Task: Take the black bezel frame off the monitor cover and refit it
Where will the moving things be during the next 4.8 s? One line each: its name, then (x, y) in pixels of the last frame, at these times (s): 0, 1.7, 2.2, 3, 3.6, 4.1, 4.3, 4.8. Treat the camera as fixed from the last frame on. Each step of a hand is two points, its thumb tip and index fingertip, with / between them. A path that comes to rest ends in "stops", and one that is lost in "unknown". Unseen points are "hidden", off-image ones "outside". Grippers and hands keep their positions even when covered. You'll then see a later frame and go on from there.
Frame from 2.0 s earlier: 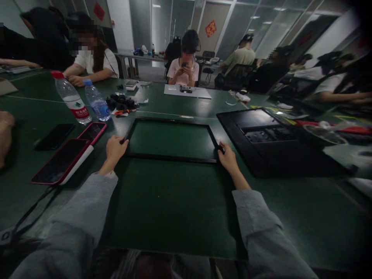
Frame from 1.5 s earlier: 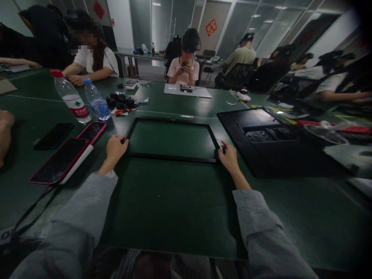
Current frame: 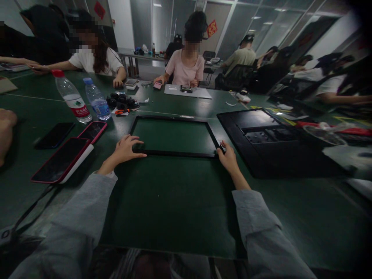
black monitor bezel frame: (173, 136) (177, 93) (186, 110) (183, 129) (182, 133) stops
black monitor back cover: (269, 140) (224, 128) (182, 134) stops
left hand: (145, 154)/(142, 144) (135, 134)/(130, 133) (139, 139)/(134, 136) (145, 150)/(141, 146) (146, 153)/(143, 146) (134, 138)/(132, 134) (134, 139)/(133, 135) (133, 139)/(130, 136)
right hand: (218, 149)/(220, 141) (230, 149)/(249, 141) (237, 142)/(238, 140) (230, 147)/(231, 139) (228, 150)/(230, 143) stops

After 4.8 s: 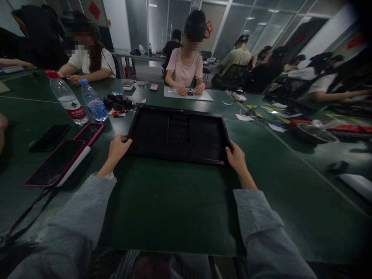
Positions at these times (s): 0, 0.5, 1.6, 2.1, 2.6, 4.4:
black monitor bezel frame: (179, 133) (179, 132) (179, 132) (179, 132) (176, 136) (268, 141)
black monitor back cover: (179, 134) (179, 134) (179, 134) (179, 134) (176, 137) (269, 142)
left hand: (131, 139)/(128, 137) (138, 137)/(131, 125) (116, 129)/(119, 140) (130, 135)/(126, 132) (126, 137)/(124, 134) (116, 143)/(121, 144)
right hand: (226, 147)/(226, 140) (224, 141)/(233, 130) (256, 141)/(245, 150) (225, 144)/(226, 140) (222, 149)/(224, 145) (281, 167)/(312, 172)

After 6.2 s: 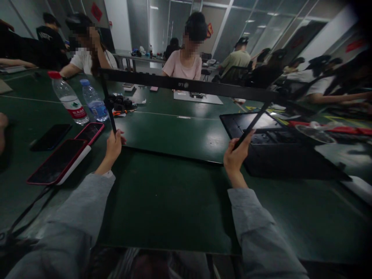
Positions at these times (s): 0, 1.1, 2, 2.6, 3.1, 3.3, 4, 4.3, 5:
black monitor bezel frame: (180, 120) (173, 137) (170, 139) (172, 136) (178, 112) (177, 97) (177, 100) (182, 97) (184, 121)
black monitor back cover: (273, 144) (273, 144) (273, 144) (273, 144) (273, 144) (263, 141) (236, 132) (202, 131) (182, 133)
left hand: (119, 129)/(123, 133) (128, 140)/(126, 141) (131, 140)/(128, 135) (143, 152)/(140, 149) (141, 141)/(136, 139) (137, 136)/(132, 136) (137, 136)/(131, 136) (137, 138)/(131, 136) (143, 144)/(138, 140)
right hand: (232, 142)/(250, 128) (218, 150)/(219, 146) (215, 153)/(216, 143) (221, 148)/(224, 139) unknown

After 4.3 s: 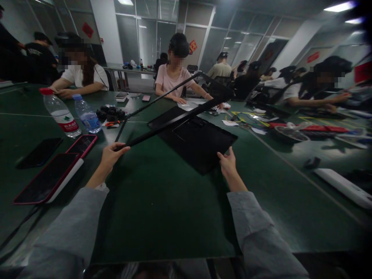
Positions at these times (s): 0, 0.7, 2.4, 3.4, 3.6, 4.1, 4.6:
black monitor bezel frame: (171, 108) (176, 129) (174, 141) (169, 142) (169, 140) (169, 140) (170, 145)
black monitor back cover: (194, 137) (175, 140) (174, 142) (169, 142) (170, 141) (169, 140) (170, 146)
left hand: (131, 148)/(125, 146) (137, 153)/(133, 150) (128, 149)/(127, 145) (122, 150)/(118, 147) (122, 147)/(121, 147) (123, 147)/(122, 146) (121, 147)/(119, 149)
right hand: (215, 150)/(228, 141) (219, 146)/(218, 144) (216, 154)/(218, 147) (211, 150)/(213, 142) (211, 149)/(213, 143) (212, 150)/(213, 144) (212, 156)/(212, 148)

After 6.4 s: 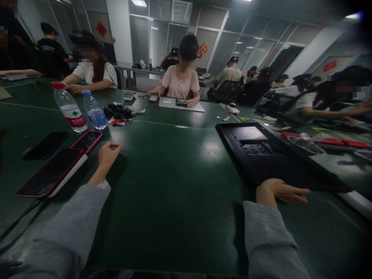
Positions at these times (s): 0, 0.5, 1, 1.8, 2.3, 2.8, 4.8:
black monitor bezel frame: (269, 154) (244, 141) (223, 128) (183, 135) (173, 146) (175, 147) (178, 135)
left hand: (121, 146)/(118, 147) (120, 147)/(118, 147) (121, 140)/(120, 142) (133, 146)/(127, 140) (130, 146)/(128, 144) (131, 149)/(132, 142) (145, 154)/(141, 151)

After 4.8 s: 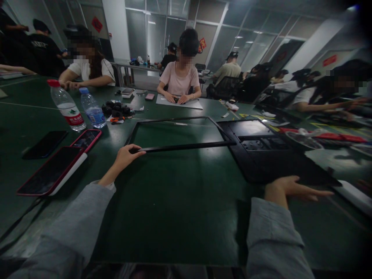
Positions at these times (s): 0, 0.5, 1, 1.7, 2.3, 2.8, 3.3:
black monitor bezel frame: (177, 133) (178, 109) (178, 106) (182, 133) (182, 138) stops
black monitor back cover: (269, 150) (243, 143) (221, 136) (181, 140) stops
left hand: (144, 152)/(141, 149) (139, 145)/(135, 143) (138, 144)/(133, 142) (145, 153)/(140, 149) (146, 159)/(144, 154) (138, 146)/(135, 138) (134, 147)/(133, 139)

